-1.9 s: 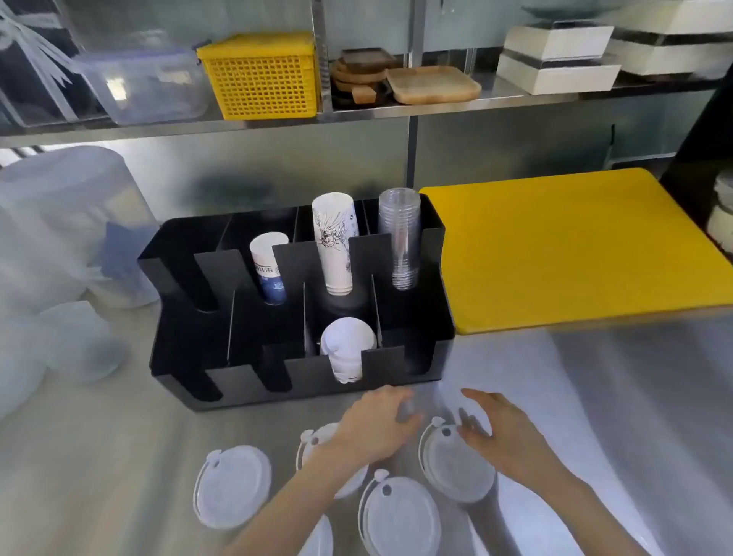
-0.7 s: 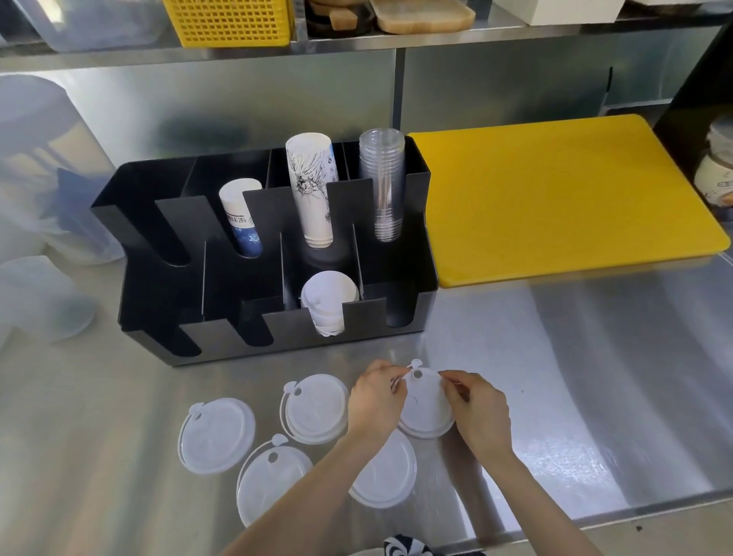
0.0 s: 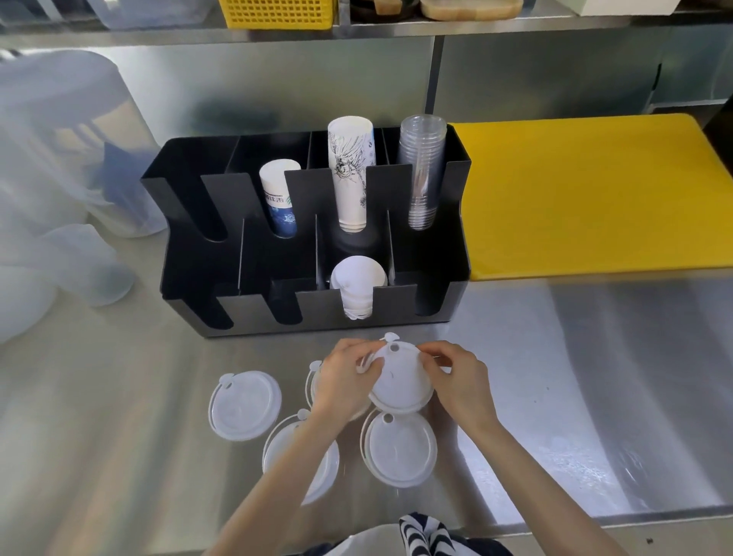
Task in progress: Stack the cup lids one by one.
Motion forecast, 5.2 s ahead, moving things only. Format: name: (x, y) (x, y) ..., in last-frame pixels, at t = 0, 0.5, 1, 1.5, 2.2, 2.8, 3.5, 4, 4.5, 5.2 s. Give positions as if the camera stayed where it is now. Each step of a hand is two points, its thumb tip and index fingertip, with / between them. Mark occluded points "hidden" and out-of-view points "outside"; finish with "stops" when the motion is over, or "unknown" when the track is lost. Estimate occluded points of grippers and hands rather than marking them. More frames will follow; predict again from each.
white plastic cup lid: (399, 376) (398, 429) (402, 445) (408, 421) (402, 425) (402, 427) (410, 412) (403, 412) (402, 418) (402, 418)
white plastic cup lid: (338, 390) (338, 390) (338, 390) (338, 390) (338, 390) (338, 390) (338, 390) (338, 390) (334, 374) (331, 367)
left hand: (377, 355)/(385, 338) (373, 403)/(383, 381) (376, 420)/(390, 397) (377, 402)/(388, 377) (375, 415)/(376, 387) (371, 420)/(371, 392) (380, 397)/(388, 377) (377, 395)/(380, 378) (325, 374)/(307, 355) (314, 359)/(306, 340)
right hand: (422, 352)/(416, 347) (418, 399)/(412, 394) (420, 419)/(415, 412) (422, 393)/(415, 389) (416, 395)/(401, 388) (408, 395)/(397, 388) (403, 430)/(410, 364) (392, 442)/(396, 368) (358, 366)/(365, 339) (356, 354)/(351, 337)

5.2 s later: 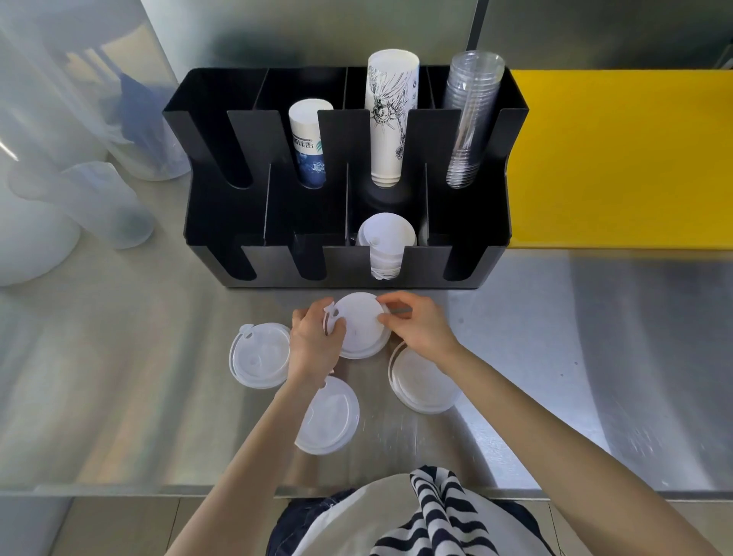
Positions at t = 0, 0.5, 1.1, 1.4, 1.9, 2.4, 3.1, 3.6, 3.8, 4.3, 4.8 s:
white plastic cup lid: (359, 324) (413, 347) (432, 374) (435, 375) (434, 376) (431, 366) (421, 372) stops
white plastic cup lid: (325, 415) (325, 415) (325, 415) (325, 415) (325, 415) (325, 415) (325, 415) (320, 418) (319, 418) (343, 381) (410, 356)
left hand: (339, 315)/(330, 297) (385, 330)/(384, 312) (403, 365)/(408, 335) (404, 357)/(414, 331) (404, 353)/(418, 332) (405, 363)/(398, 339) (369, 369)/(357, 339) (338, 435)/(313, 372) (341, 444)/(313, 378) (367, 406)/(334, 345) (407, 386)/(386, 330)
right hand: (382, 313)/(376, 296) (436, 330)/(433, 314) (456, 361)/(456, 349) (463, 360)/(462, 352) (460, 365)/(457, 355) (452, 352)/(446, 338) (414, 339)/(407, 312) (342, 395)/(332, 367) (341, 401)/(328, 371) (363, 369)/(357, 345) (440, 334)/(424, 323)

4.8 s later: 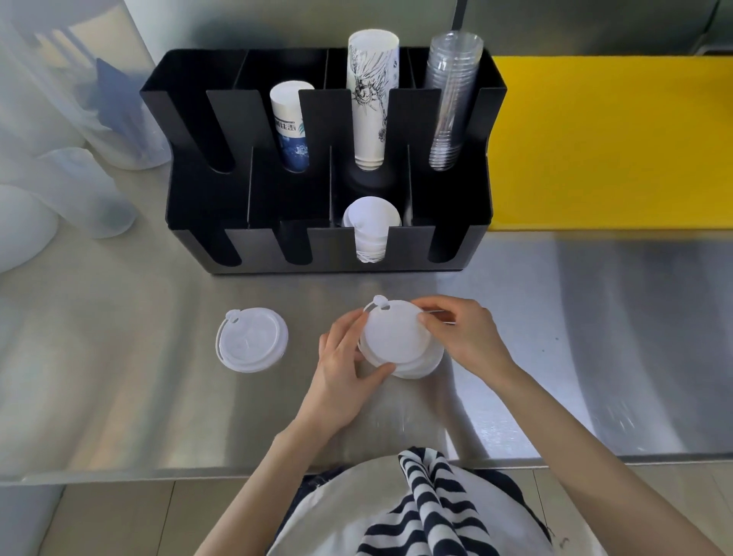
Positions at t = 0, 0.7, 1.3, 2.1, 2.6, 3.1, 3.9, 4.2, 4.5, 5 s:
white plastic cup lid: (395, 331) (411, 339) (413, 342) (374, 333) (362, 330) (362, 330) (362, 330) (362, 330) hidden hidden
white plastic cup lid: (252, 339) (252, 339) (252, 339) (252, 339) (252, 339) (250, 339) (274, 327) (335, 315) (365, 318) (376, 330)
left hand: (393, 363)/(372, 310) (410, 366)/(383, 322) (407, 367)/(385, 327) (380, 361)/(354, 304) (300, 330)/(268, 292) (255, 353)/(223, 329) (252, 336)/(243, 310) (310, 321)/(306, 294) (348, 331)/(339, 298) (361, 348)/(351, 312)
right hand: (425, 312)/(410, 302) (431, 315)/(415, 305) (429, 325)/(419, 308) (384, 336)/(388, 303) (323, 316)/(322, 283) (272, 328)/(263, 314) (295, 315)/(290, 295) (362, 303)/(357, 286) (392, 307)/(385, 294) (405, 320)/(397, 306)

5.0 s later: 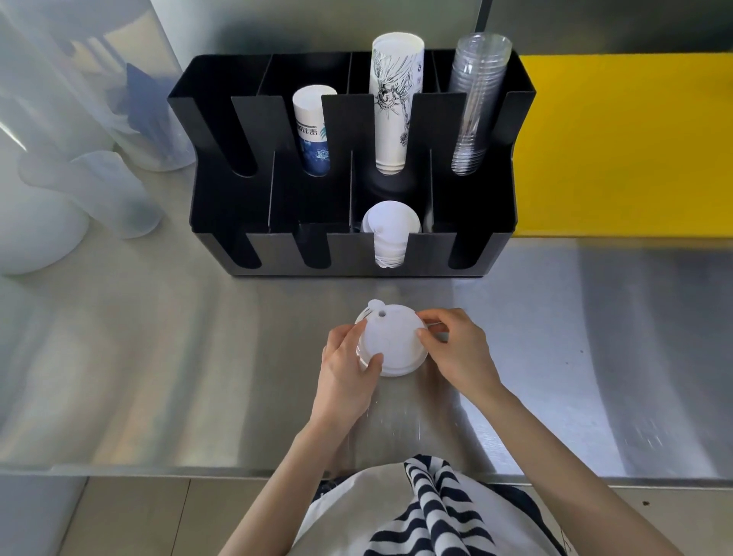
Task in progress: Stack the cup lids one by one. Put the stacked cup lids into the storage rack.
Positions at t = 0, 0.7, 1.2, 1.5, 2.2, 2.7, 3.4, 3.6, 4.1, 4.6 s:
white plastic cup lid: (393, 337) (391, 331) (388, 332) (388, 332) (387, 334) (390, 340) (385, 309) (383, 296) (390, 307) (388, 318)
left hand: (377, 355)/(368, 317) (370, 341)/(366, 311) (364, 337)/(364, 311) (364, 337)/(364, 313) (369, 334)/(353, 310) (374, 327)/(369, 343) (370, 318)/(375, 313) (368, 311)/(371, 303) (368, 314)/(378, 313) (375, 307)/(378, 312)
right hand: (423, 328)/(415, 313) (423, 320)/(415, 308) (418, 319)/(412, 309) (418, 320)/(413, 313) (415, 330)/(414, 326) (418, 334)/(415, 327) (414, 307)/(429, 296) (401, 310)/(398, 310) (410, 307)/(397, 305) (404, 301)/(392, 288)

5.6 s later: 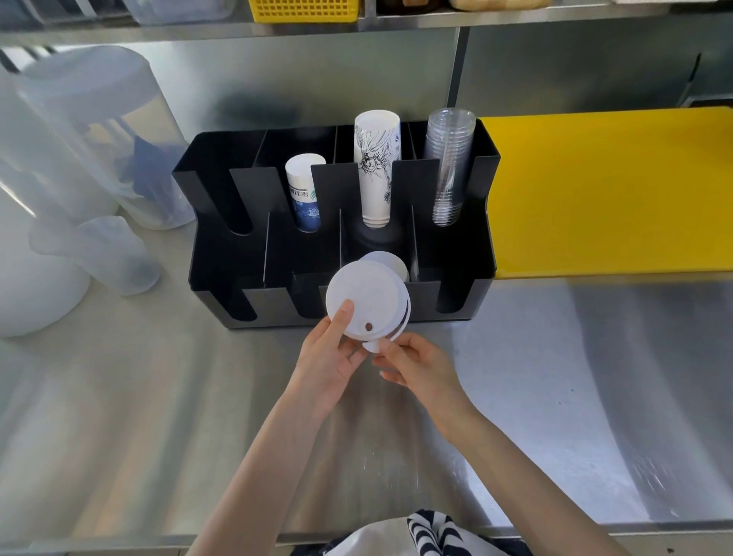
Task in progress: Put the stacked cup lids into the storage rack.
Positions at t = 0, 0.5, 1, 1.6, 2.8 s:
white plastic cup lid: (366, 299) (364, 273) (369, 251) (380, 251) (379, 260)
left hand: (352, 302)/(366, 301) (348, 278)/(357, 278) (355, 223)/(351, 227) (367, 224)/(365, 226) (356, 257)/(360, 237)
right hand: (380, 338)/(376, 345) (371, 313)/(364, 315) (368, 289)/(366, 304) (373, 290)/(370, 294) (378, 310)/(376, 315)

